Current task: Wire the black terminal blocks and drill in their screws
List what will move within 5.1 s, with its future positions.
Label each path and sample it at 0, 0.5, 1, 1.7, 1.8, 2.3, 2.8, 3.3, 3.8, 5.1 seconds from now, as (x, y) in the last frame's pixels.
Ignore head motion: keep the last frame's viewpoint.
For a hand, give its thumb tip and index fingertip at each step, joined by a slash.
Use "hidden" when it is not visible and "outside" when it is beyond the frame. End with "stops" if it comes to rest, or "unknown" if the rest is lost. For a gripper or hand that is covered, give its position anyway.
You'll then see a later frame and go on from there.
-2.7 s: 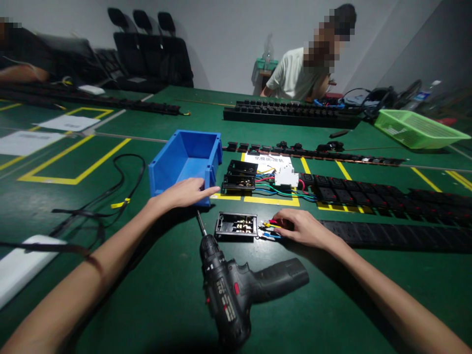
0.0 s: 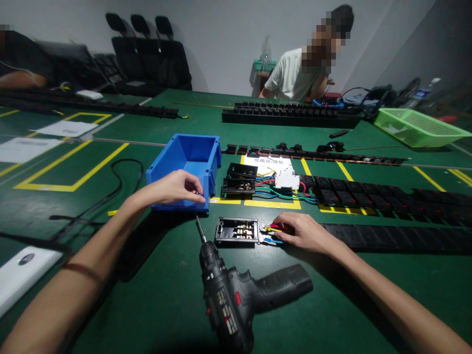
black terminal block: (237, 231) (237, 231) (239, 231) (239, 232) (239, 231) (241, 232) (241, 232) (242, 234) (244, 233) (248, 236)
left hand: (204, 199)/(200, 197) (230, 215)/(232, 216) (243, 231)/(247, 210) (245, 246)/(252, 219) (245, 247)/(253, 220) (246, 247)/(254, 220) (248, 247)/(254, 223) (246, 247)/(253, 223) (251, 248)/(256, 224) (253, 250)/(257, 226)
right hand: (276, 233)/(275, 228) (276, 234)/(275, 228) (276, 231)/(278, 231) (280, 230)/(279, 231) (280, 230)/(279, 231) (279, 227)/(279, 228) (278, 227)/(280, 225) (276, 229)/(277, 223) (276, 228)/(274, 226) (271, 246)/(270, 243)

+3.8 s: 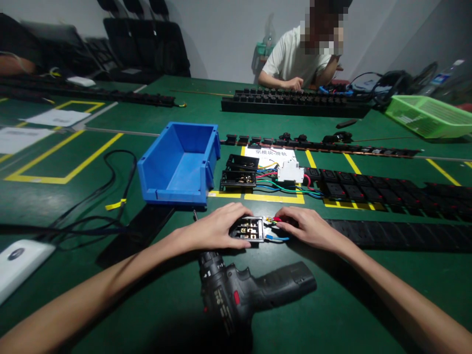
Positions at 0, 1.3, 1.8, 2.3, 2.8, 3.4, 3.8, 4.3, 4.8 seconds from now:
black terminal block: (244, 229) (248, 232) (248, 232) (252, 235) (252, 235) (253, 233) (253, 233) (248, 234) (248, 234)
left hand: (251, 246)/(256, 220) (253, 248)/(257, 222) (254, 251)/(258, 223) (254, 252)/(264, 224) (254, 253)/(264, 220) (254, 245)/(264, 219) (252, 235)/(264, 218) (245, 207)/(250, 203) (243, 207)/(248, 204)
right hand: (278, 224)/(276, 222) (273, 243)/(272, 240) (271, 242)/(266, 230) (274, 244)/(271, 234) (275, 243)/(276, 242) (276, 243)/(276, 240) (276, 243)/(276, 241) (279, 230)/(283, 236) (270, 283)/(255, 263)

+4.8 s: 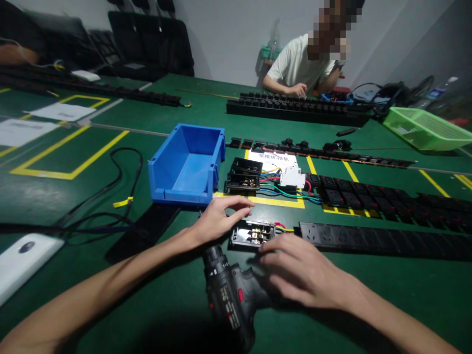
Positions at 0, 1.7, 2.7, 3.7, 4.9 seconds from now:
black cordless drill: (237, 294) (345, 293) (333, 271) stops
left hand: (249, 210)/(254, 207) (239, 198)/(242, 190) (226, 254)/(233, 241) (227, 252)/(236, 248) (228, 254)/(232, 248)
right hand: (274, 282)/(260, 263) (328, 317)/(309, 285) (338, 278)/(318, 296) (337, 279)/(316, 296) (336, 279)/(314, 295)

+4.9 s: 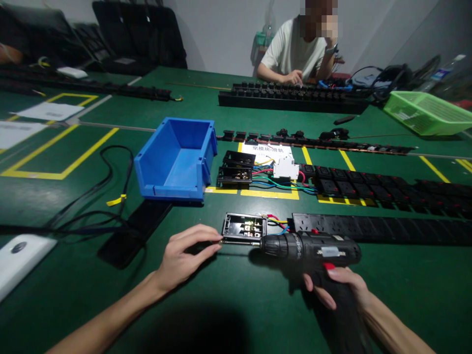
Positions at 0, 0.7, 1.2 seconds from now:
black cordless drill: (322, 260) (322, 259) (332, 264)
right hand: (326, 268)/(305, 284) (326, 268)/(305, 285) (335, 276)/(309, 287)

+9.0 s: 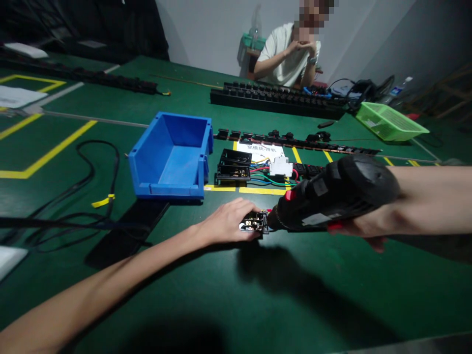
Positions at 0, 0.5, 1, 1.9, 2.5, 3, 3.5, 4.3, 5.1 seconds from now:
black cordless drill: (336, 197) (323, 254) (311, 310) (234, 290) (234, 284) stops
left hand: (257, 234)/(258, 216) (258, 235)/(259, 215) (258, 235)/(257, 215) (258, 235)/(260, 216) (261, 235)/(260, 217) (269, 236)/(253, 216) (267, 235)/(254, 215) stops

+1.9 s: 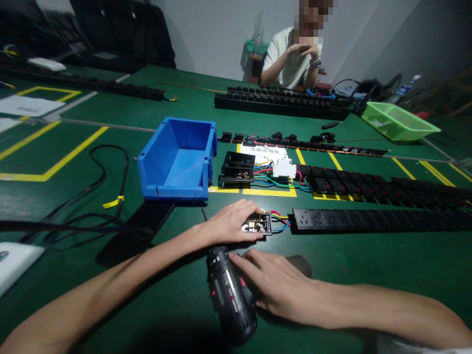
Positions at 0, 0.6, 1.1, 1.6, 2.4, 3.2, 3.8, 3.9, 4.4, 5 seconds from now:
red, yellow and blue power strip wires: (280, 221) (280, 221) (277, 216) stops
left hand: (261, 236)/(263, 217) (264, 236)/(263, 218) (272, 237)/(256, 217) (270, 236)/(257, 216) (270, 233)/(258, 216) (270, 233)/(260, 215) (269, 230)/(263, 210) (269, 230)/(263, 210) (269, 231)/(262, 213) (261, 234)/(255, 217)
right hand: (258, 298)/(231, 256) (273, 250)/(261, 237) (273, 210)/(268, 207) (278, 211)/(270, 214) (274, 215)/(270, 213) (275, 213)/(268, 210) (275, 214)/(270, 210) (275, 215)/(270, 208) (279, 220)/(277, 221) (280, 222)/(277, 224)

